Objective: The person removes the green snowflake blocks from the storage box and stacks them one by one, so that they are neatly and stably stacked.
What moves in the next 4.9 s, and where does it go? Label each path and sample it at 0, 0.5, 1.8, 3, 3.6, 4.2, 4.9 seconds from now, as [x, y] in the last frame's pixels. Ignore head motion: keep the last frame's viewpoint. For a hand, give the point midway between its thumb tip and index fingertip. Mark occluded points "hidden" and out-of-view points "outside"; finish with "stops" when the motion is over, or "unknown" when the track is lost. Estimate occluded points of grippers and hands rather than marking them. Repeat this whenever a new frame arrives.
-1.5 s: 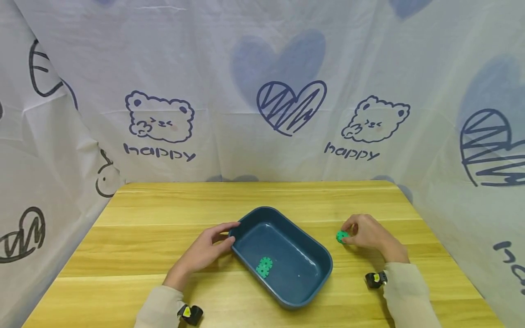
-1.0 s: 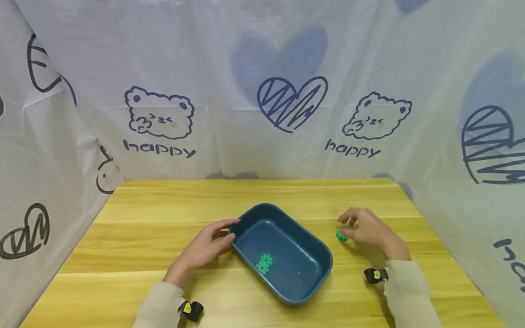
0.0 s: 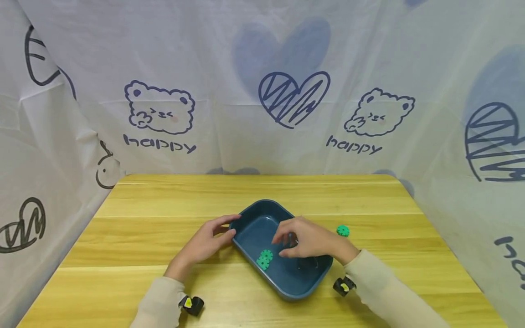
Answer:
green snowflake block: [262, 262] [262, 262] [269, 266] [317, 226] [337, 224] [343, 228] [343, 229]
right hand: [274, 245] [261, 255] [267, 261] [312, 225] [332, 222] [337, 223] [336, 226]

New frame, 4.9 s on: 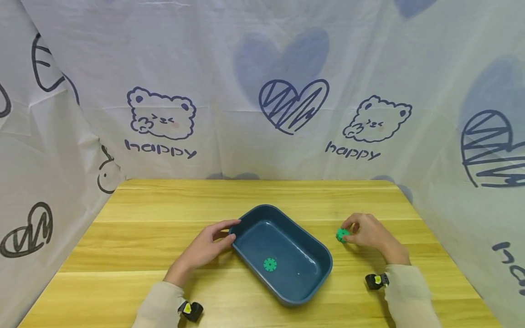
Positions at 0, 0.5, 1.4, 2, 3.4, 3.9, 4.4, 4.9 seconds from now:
green snowflake block: [270, 264] [270, 264] [270, 264] [270, 264] [269, 265] [268, 265] [266, 259] [266, 253]
right hand: [336, 231] [335, 231] [326, 226] [290, 237] [265, 258] [266, 260] [265, 255] [264, 248]

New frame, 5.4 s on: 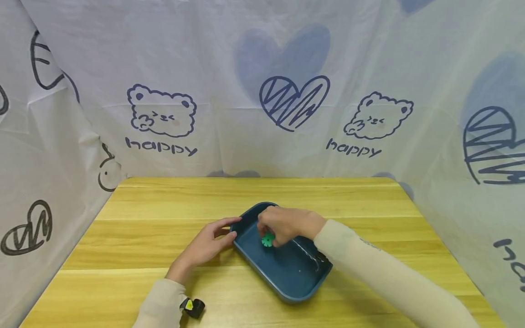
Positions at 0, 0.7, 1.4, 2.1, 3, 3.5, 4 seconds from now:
green snowflake block: [267, 240] [284, 229] [322, 215] [338, 225] [343, 232] stops
right hand: [266, 237] [281, 225] [317, 215] [334, 223] [339, 229] stops

